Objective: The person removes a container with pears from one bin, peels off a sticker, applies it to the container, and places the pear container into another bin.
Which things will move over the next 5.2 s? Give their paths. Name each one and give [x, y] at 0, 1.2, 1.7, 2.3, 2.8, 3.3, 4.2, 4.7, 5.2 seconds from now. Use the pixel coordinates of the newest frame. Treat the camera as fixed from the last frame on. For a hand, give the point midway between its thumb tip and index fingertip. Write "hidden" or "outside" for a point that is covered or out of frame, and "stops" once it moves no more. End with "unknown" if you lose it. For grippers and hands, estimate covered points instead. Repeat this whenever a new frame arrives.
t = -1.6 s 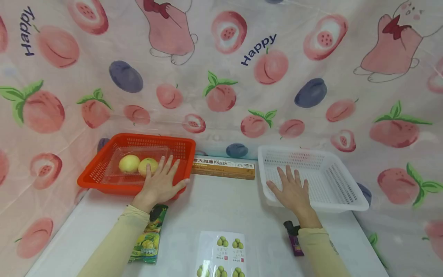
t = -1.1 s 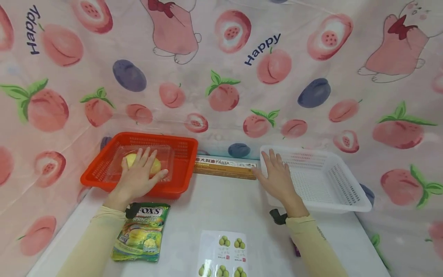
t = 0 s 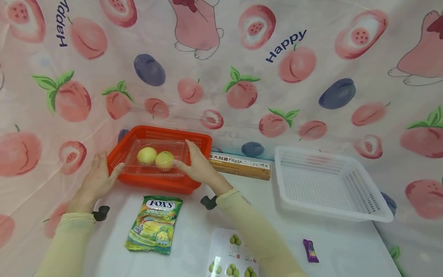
clear plastic container with two pears: [156, 158] [155, 158] [155, 158] [156, 157] [156, 152] [172, 145] [239, 163] [241, 182] [239, 193]
left hand: [115, 157] [111, 162] [112, 161] [112, 161] [110, 161] [110, 161] [112, 161] [110, 165] [111, 165]
right hand: [181, 151] [179, 159] [178, 160] [179, 158] [181, 154] [203, 147] [271, 167] [275, 186] [274, 197]

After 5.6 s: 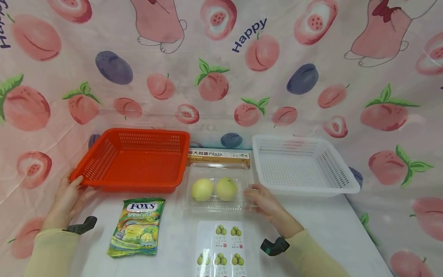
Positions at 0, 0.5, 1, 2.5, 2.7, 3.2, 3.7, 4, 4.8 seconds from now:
left hand: [82, 168] [82, 168] [73, 174] [205, 224] [206, 226] [208, 227] [211, 222] [212, 221] [217, 216]
right hand: [246, 188] [246, 185] [248, 182] [230, 219] [229, 221] [229, 222] [232, 218] stops

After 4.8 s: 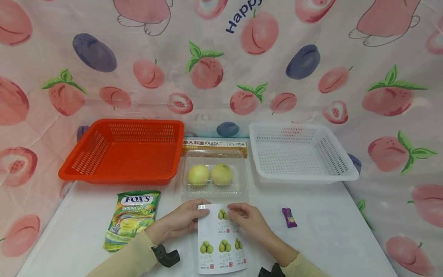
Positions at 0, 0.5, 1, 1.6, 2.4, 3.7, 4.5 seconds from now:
pear label sticker: [224, 221] [226, 221] [226, 222] [222, 225] [222, 222] [220, 201] [220, 166]
left hand: [214, 209] [216, 210] [216, 211] [213, 210] [211, 208] [212, 197] [215, 161]
right hand: [229, 208] [227, 211] [227, 213] [228, 214] [228, 213] [227, 192] [226, 159]

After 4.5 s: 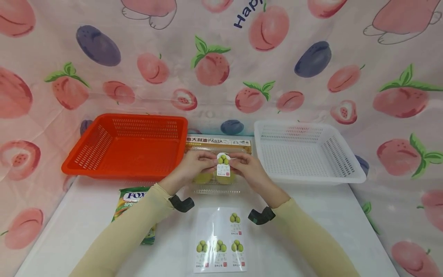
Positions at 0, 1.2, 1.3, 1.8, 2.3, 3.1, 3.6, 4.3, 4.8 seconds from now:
left hand: [219, 160] [214, 160] [214, 161] [213, 162] [189, 169] [181, 190] [188, 179] [190, 171] [191, 172]
right hand: [230, 158] [223, 157] [224, 157] [225, 157] [257, 154] [347, 156] [359, 166] stops

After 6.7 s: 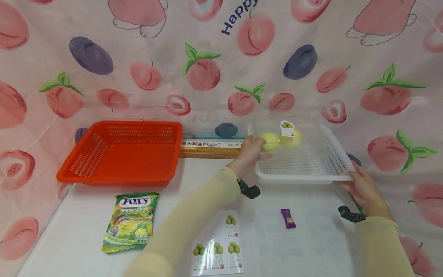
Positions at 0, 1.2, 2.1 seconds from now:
clear plastic container with two pears: [282, 138] [292, 150] hidden
pear label sticker: [287, 129] [293, 144] hidden
left hand: [259, 138] [269, 152] unknown

